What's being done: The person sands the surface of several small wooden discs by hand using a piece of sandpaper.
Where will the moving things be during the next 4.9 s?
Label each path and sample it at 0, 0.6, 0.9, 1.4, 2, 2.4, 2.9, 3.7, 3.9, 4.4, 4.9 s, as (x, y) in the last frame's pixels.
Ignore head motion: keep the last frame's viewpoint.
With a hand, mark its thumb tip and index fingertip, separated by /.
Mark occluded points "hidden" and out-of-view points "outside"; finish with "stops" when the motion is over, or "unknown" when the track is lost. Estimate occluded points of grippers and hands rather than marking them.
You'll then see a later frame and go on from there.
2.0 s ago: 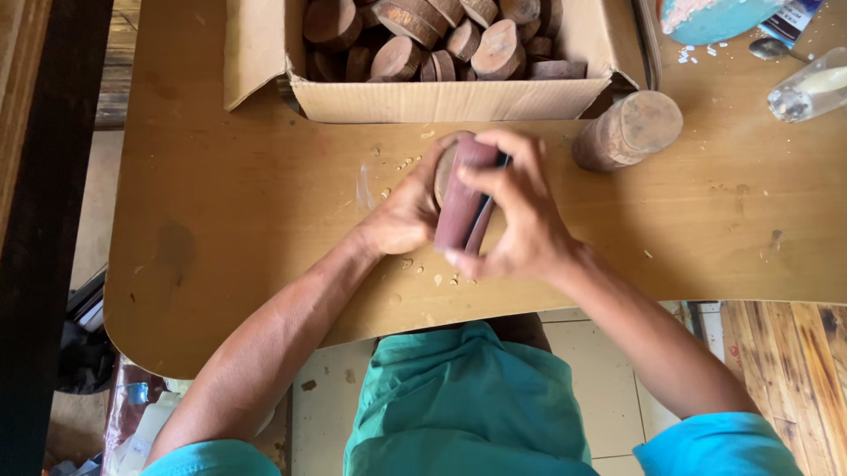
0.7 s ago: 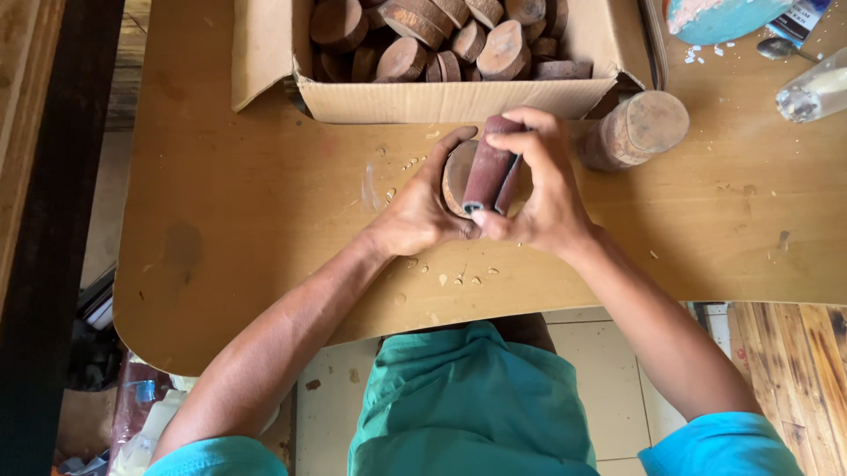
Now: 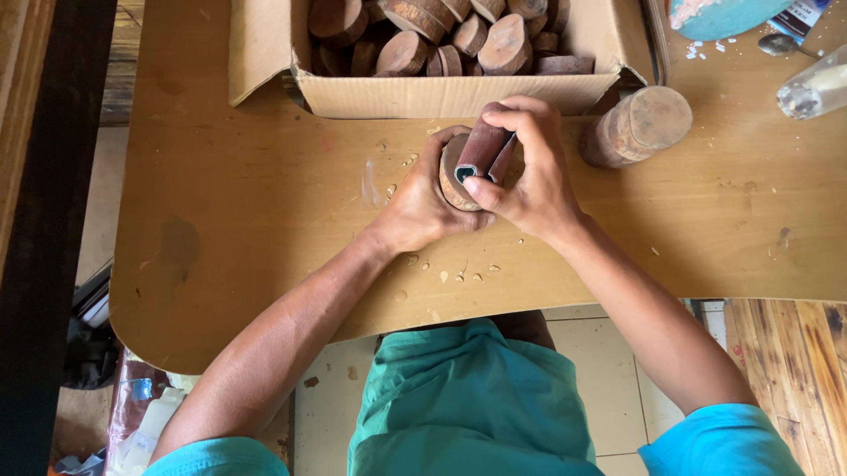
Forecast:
round wooden disc: (466, 173) (467, 179) (458, 180) (458, 180) (471, 186) (463, 182) (470, 181) (465, 176) (466, 177) (458, 178) (449, 182)
maroon sandpaper roll: (487, 145) (493, 149) (477, 192) (477, 197) (493, 142) (473, 172) (498, 143) (494, 188) (505, 166) (479, 193) (470, 202)
left hand: (492, 224)/(468, 133) (488, 228)/(473, 139) (486, 238)/(477, 140) (483, 231)/(475, 143) (476, 234)/(481, 146) (484, 238)/(485, 140) (468, 231)/(480, 141) (479, 240)/(479, 140) stops
right hand: (463, 185)/(486, 117) (468, 193)/(488, 125) (456, 243)/(475, 164) (463, 247)/(473, 167) (471, 187)/(493, 121) (458, 231)/(469, 152) (477, 191)/(499, 125) (485, 246)/(495, 170) (482, 209)/(507, 141) (473, 234)/(477, 160) (468, 249)/(461, 173)

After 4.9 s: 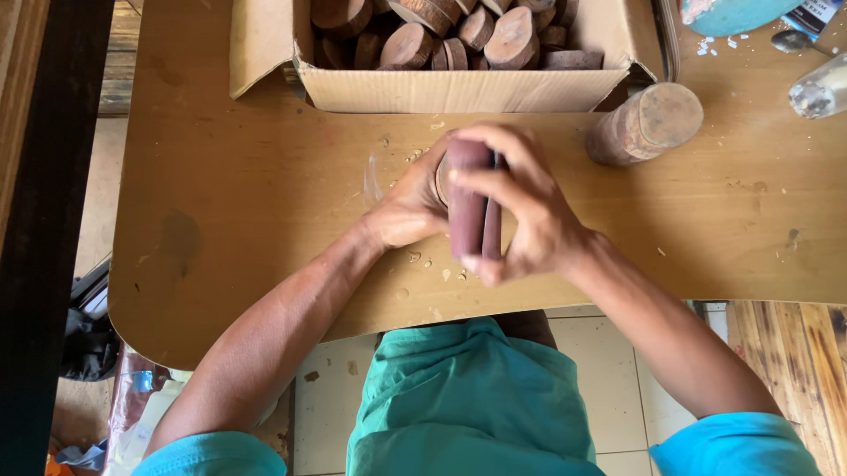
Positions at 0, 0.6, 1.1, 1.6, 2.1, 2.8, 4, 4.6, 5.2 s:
round wooden disc: (453, 178) (457, 162) (474, 150) (466, 160) (469, 174) (471, 184) (479, 190) (483, 183) (481, 183)
maroon sandpaper roll: (474, 200) (484, 164) (530, 139) (497, 177) (495, 168) (487, 165) (493, 159) (504, 140) (504, 172)
left hand: (479, 233)/(487, 133) (460, 222)/(474, 140) (464, 199)/(469, 124) (490, 213)/(471, 129) (501, 225)/(481, 141) (486, 228)/(486, 177) (484, 238)/(490, 169) (488, 229)/(488, 174) (483, 229)/(489, 171)
right hand: (471, 247)/(465, 169) (484, 220)/(468, 142) (573, 177)/(521, 107) (471, 241)/(492, 140) (472, 221)/(475, 141) (480, 190)/(475, 136) (485, 206)/(477, 143) (494, 174)/(491, 119) (493, 208)/(491, 143)

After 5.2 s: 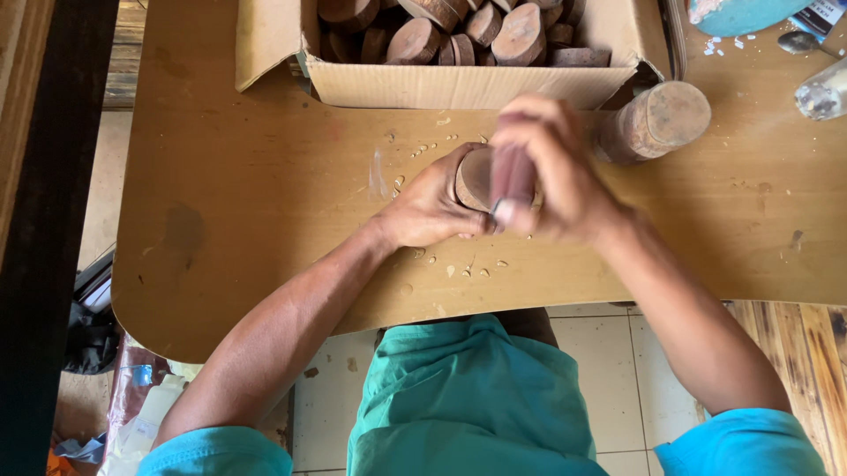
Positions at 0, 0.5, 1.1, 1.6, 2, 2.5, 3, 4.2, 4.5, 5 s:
round wooden disc: (488, 181) (480, 182) (469, 187) (470, 185) (487, 182) (485, 184) (477, 180) (473, 177) stops
maroon sandpaper roll: (513, 171) (502, 164) (486, 209) (489, 213) (517, 161) (510, 148) (498, 167) (492, 192) (493, 179) (483, 189)
left hand: (490, 228)/(497, 170) (492, 228)/(496, 176) (490, 234)/(498, 164) (499, 236)/(498, 162) (493, 235)/(499, 164) (488, 227)/(495, 164) (492, 226)/(494, 157) (496, 233)/(500, 158) (496, 230)/(494, 147) (497, 233)/(493, 143)
right hand: (502, 206)/(500, 141) (495, 201)/(491, 136) (478, 262)/(471, 181) (475, 268)/(477, 183) (495, 200)/(501, 132) (492, 190)/(496, 120) (485, 216)/(489, 145) (476, 259)/(476, 172) (480, 223)/(487, 146) (474, 237)/(484, 157)

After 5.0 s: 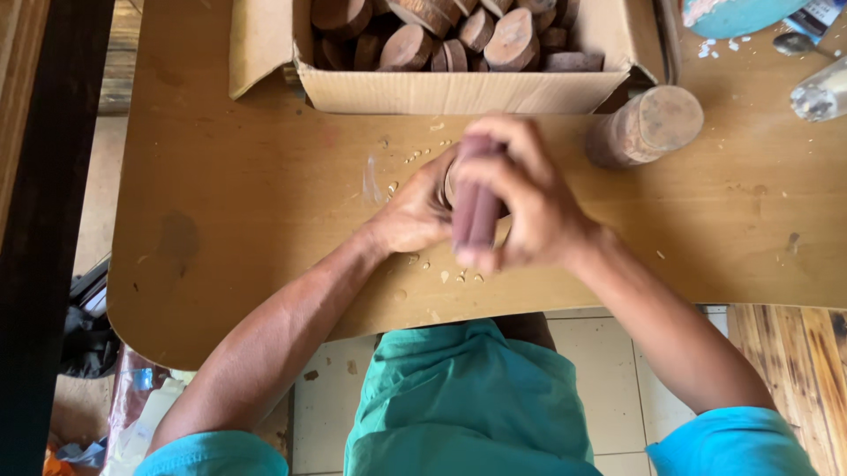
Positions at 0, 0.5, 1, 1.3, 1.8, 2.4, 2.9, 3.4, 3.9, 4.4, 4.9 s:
round wooden disc: (462, 182) (463, 183) (456, 183) (474, 180) (475, 181) (484, 174) (485, 175) (469, 160) (460, 173) (466, 158) (462, 176)
maroon sandpaper roll: (475, 196) (486, 209) (468, 217) (499, 152) (493, 151) (546, 133) (554, 133) (514, 149) (489, 168) (491, 160) (491, 181)
left hand: (490, 238)/(487, 148) (488, 236)/(489, 161) (480, 216)/(486, 166) (477, 224)/(487, 159) (477, 225)/(486, 159) (485, 223)/(492, 139) (495, 226)/(494, 139) (477, 203)/(461, 124) (431, 121)/(476, 137) (448, 102)/(484, 122) (449, 132)/(475, 134)
right hand: (466, 243)/(476, 163) (477, 256)/(479, 181) (455, 272)/(461, 195) (486, 195)/(493, 128) (466, 191)/(479, 125) (546, 160)/(521, 103) (573, 163)/(539, 100) (498, 198)/(510, 111) (467, 238)/(481, 129) (452, 234)/(467, 128) (452, 224)/(491, 140)

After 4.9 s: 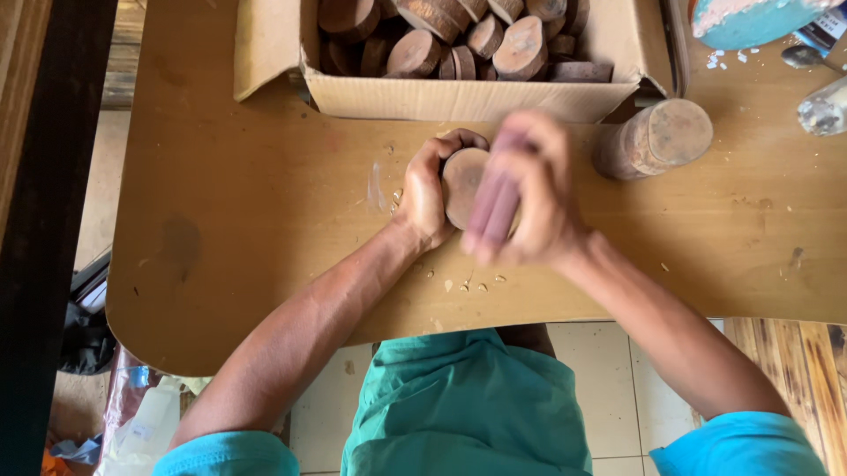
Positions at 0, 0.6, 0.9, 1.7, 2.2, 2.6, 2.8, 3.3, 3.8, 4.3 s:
maroon sandpaper roll: (499, 194) (480, 249) (516, 172) (492, 183) (490, 170) (478, 213) (492, 206) (497, 220) (498, 214) (507, 211)
left hand: (457, 143)/(482, 145) (461, 151)/(492, 147) (458, 153)/(485, 151) (467, 160)/(489, 159) (465, 163)/(478, 165) (460, 157)/(482, 156) stops
right hand: (458, 236)/(500, 154) (455, 291)/(466, 228) (475, 228)/(507, 154) (454, 238)/(476, 185) (457, 217)/(479, 170) (455, 258)/(472, 196) (460, 239)/(490, 178) (468, 248)/(495, 205) (465, 245)/(501, 199) (468, 246)/(510, 196)

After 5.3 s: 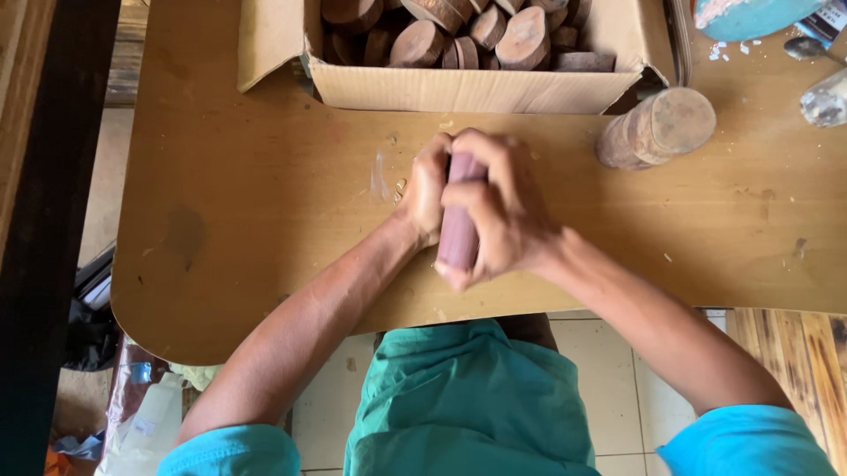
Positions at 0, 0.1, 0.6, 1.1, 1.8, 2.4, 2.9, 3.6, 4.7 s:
round wooden disc: (462, 187) (461, 187) (467, 189) (473, 190) (469, 178) (473, 174) (466, 171) (499, 141) (493, 143)
maroon sandpaper roll: (462, 209) (474, 181) (491, 193) (512, 174) (461, 232) (479, 228) (489, 205) (545, 132) (551, 140)
left hand: (458, 148)/(478, 165) (459, 145)/(471, 159) (461, 142)/(487, 144) (464, 147)/(489, 147) (462, 144)/(486, 142) (466, 140)/(490, 140) (460, 138)/(485, 133) (507, 190)/(492, 99) (519, 197)/(483, 97)
right hand: (434, 262)/(451, 199) (446, 227)/(465, 165) (466, 236)/(486, 183) (479, 214)/(505, 173) (443, 274)/(452, 220) (457, 277)/(464, 224) (471, 270)/(472, 210) (565, 156)/(544, 99) (595, 150)/(540, 101)

